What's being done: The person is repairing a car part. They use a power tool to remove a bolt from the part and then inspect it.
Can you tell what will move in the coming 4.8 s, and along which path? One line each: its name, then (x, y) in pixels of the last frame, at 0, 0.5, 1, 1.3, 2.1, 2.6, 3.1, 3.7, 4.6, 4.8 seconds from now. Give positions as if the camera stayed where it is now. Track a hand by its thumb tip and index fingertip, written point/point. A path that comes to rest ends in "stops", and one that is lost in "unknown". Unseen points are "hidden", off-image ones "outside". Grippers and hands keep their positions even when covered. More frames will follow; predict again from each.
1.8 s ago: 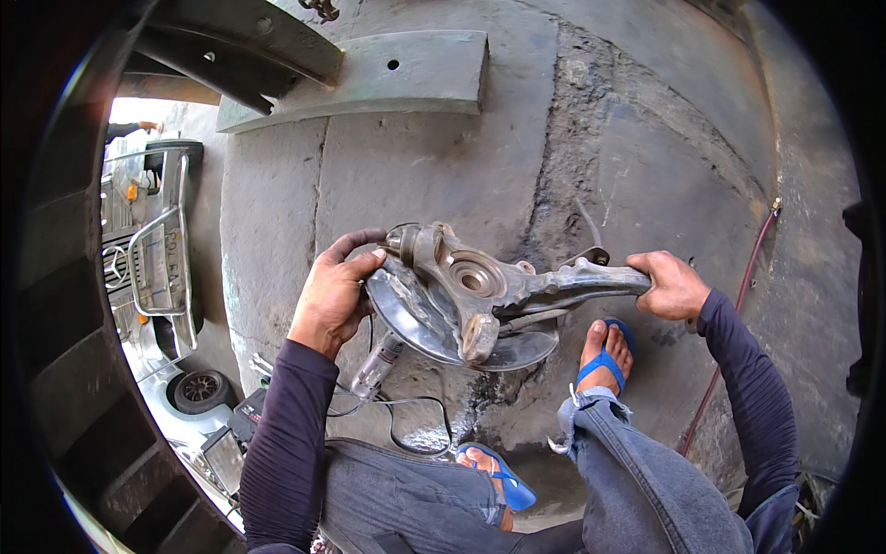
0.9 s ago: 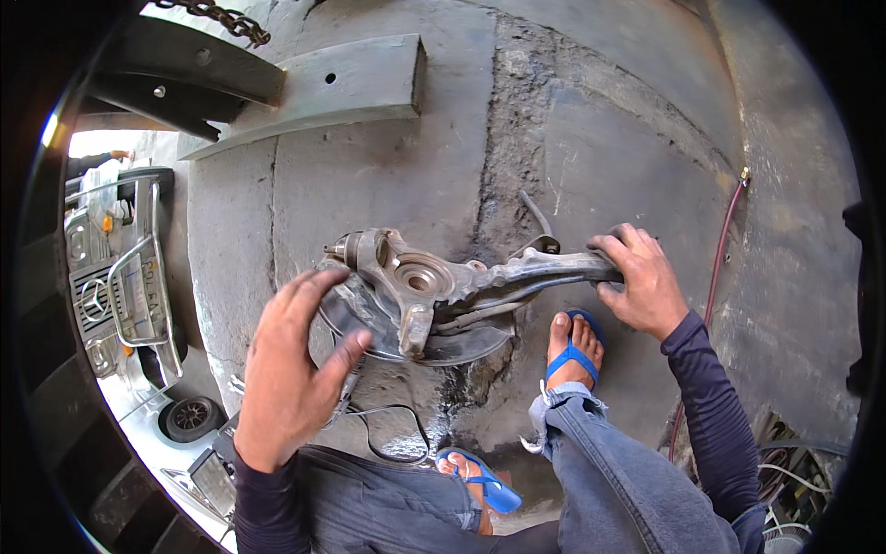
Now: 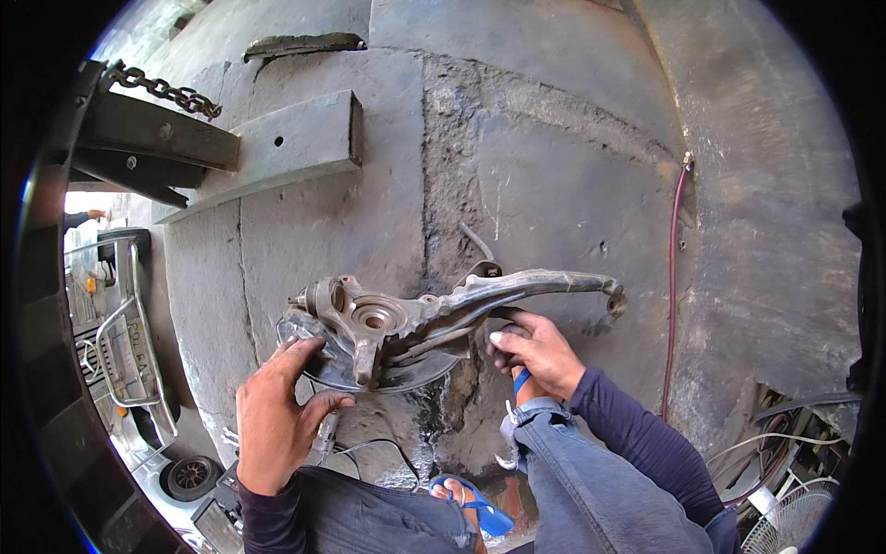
metal steering knuckle with hub and hose: (408, 323) (407, 322) (405, 322) (405, 322) (411, 324) (409, 320) (389, 320) (370, 304) (382, 324) (406, 333)
left hand: (349, 401)/(317, 345) (343, 401)/(313, 342) (349, 402)/(316, 344) (347, 402)/(314, 342) (347, 402)/(316, 343) (293, 315)/(289, 322) (276, 337)/(278, 336) (270, 322)/(270, 318) (310, 293)/(307, 273) (413, 290)/(407, 269)
right hand: (496, 338)/(489, 324) (508, 314)/(502, 307) (475, 325)/(472, 334) (482, 321)/(478, 336) (521, 330)/(531, 327) (554, 304)/(553, 282) (541, 337)/(557, 315) (519, 343)/(539, 317) (514, 404)/(510, 353) (518, 402)/(501, 348)

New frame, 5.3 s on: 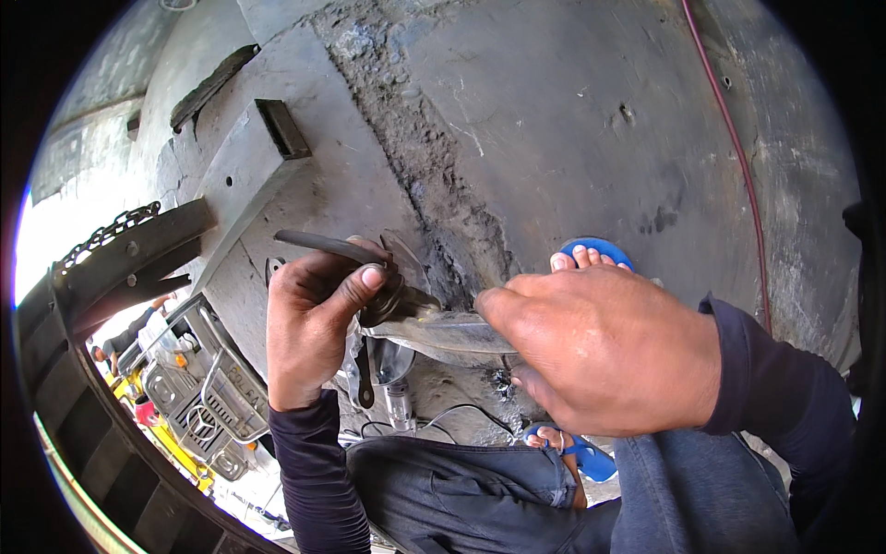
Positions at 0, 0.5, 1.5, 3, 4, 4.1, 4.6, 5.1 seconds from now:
metal steering knuckle with hub and hose: (395, 325) (398, 328) (340, 375) (223, 402) (217, 397) (210, 397) (194, 379) (194, 374)
left hand: (383, 270)/(383, 261) (365, 262)/(368, 257) (293, 342)/(292, 318) (338, 476)/(253, 440) (150, 456)/(136, 447) (141, 449)/(128, 442) (105, 402)/(98, 386) (93, 380)/(85, 364)
right hand: (538, 379)/(510, 324) (590, 367)/(602, 313) (494, 472)/(498, 442) outside/(319, 520) (250, 372)/(270, 355) (243, 367)/(262, 349) (204, 344)/(230, 320) (187, 335)/(207, 302)

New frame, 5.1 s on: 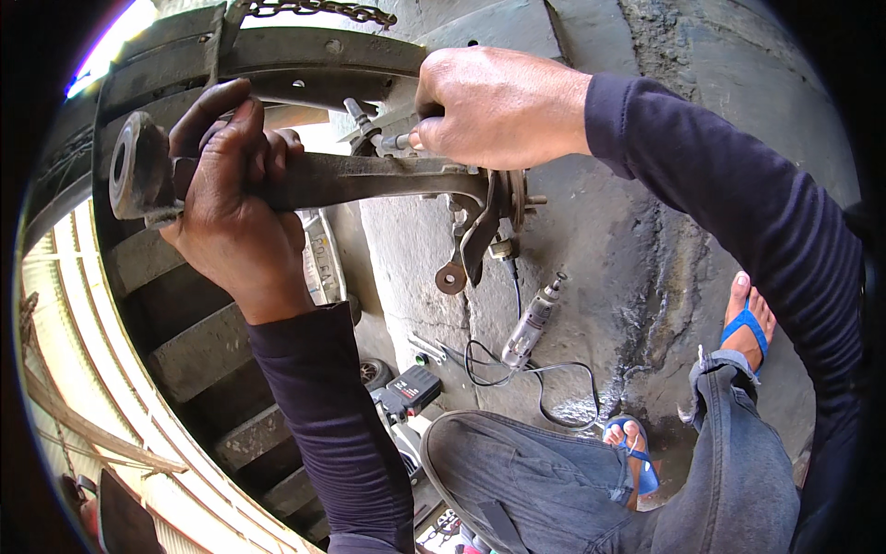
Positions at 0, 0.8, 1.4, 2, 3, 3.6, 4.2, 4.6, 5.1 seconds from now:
metal steering knuckle with hub and hose: (408, 180) (392, 175) (384, 180) (444, 201) (490, 259) (494, 266) (515, 262) (520, 255) (524, 261)
left hand: (243, 112)/(238, 91) (247, 103)/(244, 91) (239, 110)/(236, 95) (340, 126)/(329, 117) (608, 414)/(622, 372) (642, 424)/(661, 401) (662, 426)/(684, 408) (653, 449)/(672, 428) (638, 428)/(664, 420)
right hand: (416, 137)/(449, 123) (424, 148)/(451, 149) (423, 170)/(442, 156) (491, 206)/(506, 199) (566, 241)/(556, 209) (509, 254)/(550, 223) (573, 247)/(559, 228) (580, 264)/(558, 241) (607, 284)/(590, 264)

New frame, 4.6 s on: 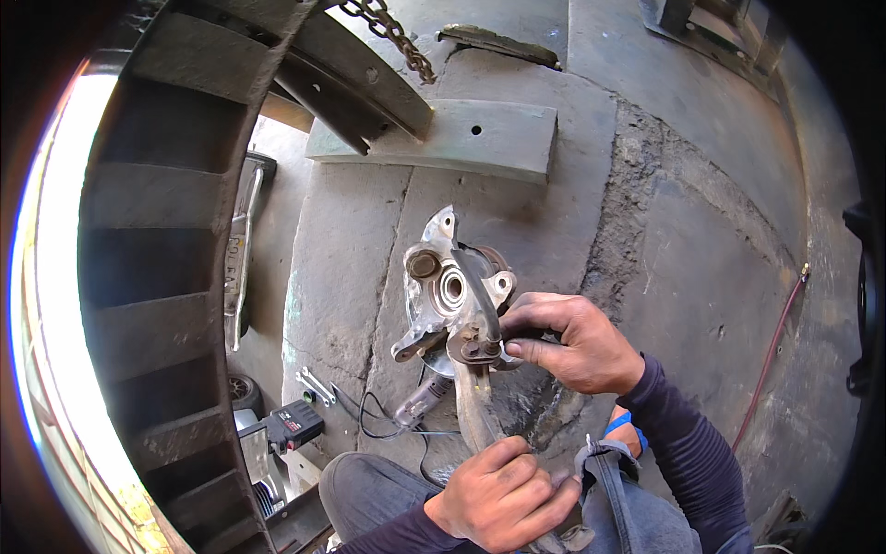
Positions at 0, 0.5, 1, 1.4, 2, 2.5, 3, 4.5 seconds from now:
metal steering knuckle with hub and hose: (468, 335) (464, 339) (452, 341) (456, 343) (437, 336) (441, 338) (440, 343) (429, 340)
left hand: (556, 503)/(575, 485) (540, 487)/(568, 480) (521, 490)/(544, 478) (505, 495)/(515, 477) (502, 490)/(509, 477) (502, 495)/(516, 474) (495, 494)/(507, 472) (506, 500)/(507, 479)
right hand: (512, 353)/(499, 331) (524, 372)/(514, 353) (544, 369)/(541, 351) (540, 369)/(537, 332) (560, 371)/(556, 363) (542, 479)/(536, 461) (504, 388)/(506, 349) (481, 356)/(490, 333)

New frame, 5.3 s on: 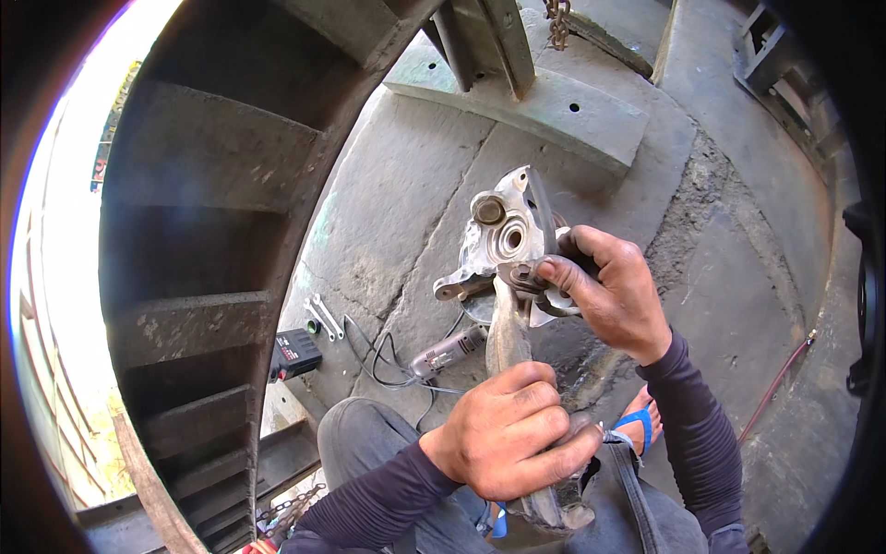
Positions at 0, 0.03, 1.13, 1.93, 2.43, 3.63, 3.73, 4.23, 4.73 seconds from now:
metal steering knuckle with hub and hose: (512, 284) (514, 284) (526, 287) (533, 280) (531, 278) (697, 443) (695, 429) (618, 323) (684, 458)
left hand: (571, 453)/(602, 429) (572, 453)/(602, 428) (574, 448)/(603, 424) (572, 447)/(603, 426) (575, 444)/(597, 428) (672, 386)/(678, 378) (673, 373)/(680, 360) (671, 357)/(680, 344) (717, 414)/(743, 376)
right hand: (546, 269)/(569, 267) (549, 268)/(568, 265) (577, 341)/(558, 281) (563, 358)/(566, 277) (555, 360)/(559, 277) outside/(691, 552) outside unknown

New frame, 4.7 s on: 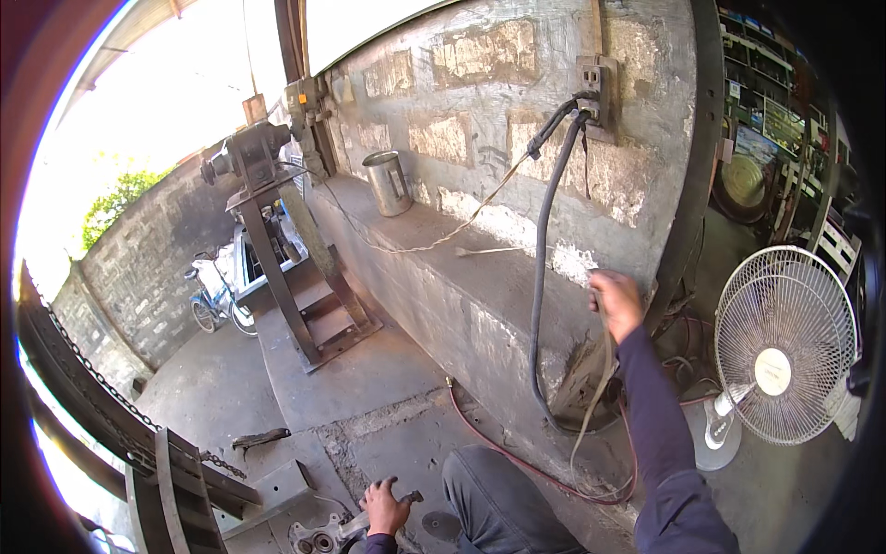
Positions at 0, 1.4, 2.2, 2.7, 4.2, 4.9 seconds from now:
metal steering knuckle with hub and hose: (332, 533) (446, 473) hidden hidden hidden hidden
white power cord with plug: (602, 307) (494, 263) (562, 400) (518, 425) (609, 459) (609, 459)
left hand: (410, 496)/(396, 477) (578, 82)/(552, 85) (551, 64)/(521, 55) (435, 250)/(405, 241) (347, 466)/(337, 459) (336, 431)/(328, 419)
right hand: (590, 280)/(588, 279) (554, 448)/(553, 431) (633, 443)/(638, 436) (626, 460)/(633, 451) unknown

